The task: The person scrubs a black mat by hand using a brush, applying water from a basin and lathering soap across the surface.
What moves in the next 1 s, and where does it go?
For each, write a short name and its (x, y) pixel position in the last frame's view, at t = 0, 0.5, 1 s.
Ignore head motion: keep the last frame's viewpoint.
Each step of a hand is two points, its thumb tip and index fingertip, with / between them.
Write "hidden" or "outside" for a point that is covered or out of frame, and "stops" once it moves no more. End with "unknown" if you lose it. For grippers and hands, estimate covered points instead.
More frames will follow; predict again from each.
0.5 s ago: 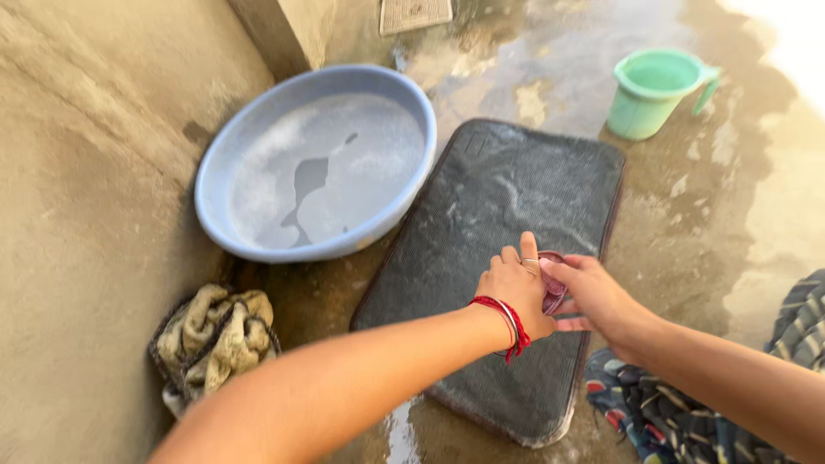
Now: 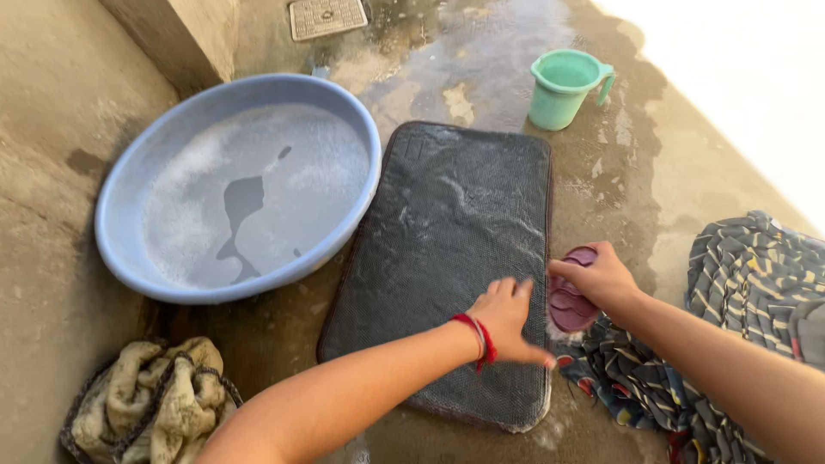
purple scrub brush: (574, 294) (621, 331) (639, 345)
black rectangular mat: (450, 258) (450, 258) (468, 217)
left hand: (550, 373)/(525, 279) (500, 412)/(527, 360) (503, 294)/(510, 271)
right hand: (552, 270)/(586, 253) (613, 310)/(663, 279) (588, 233)/(580, 262)

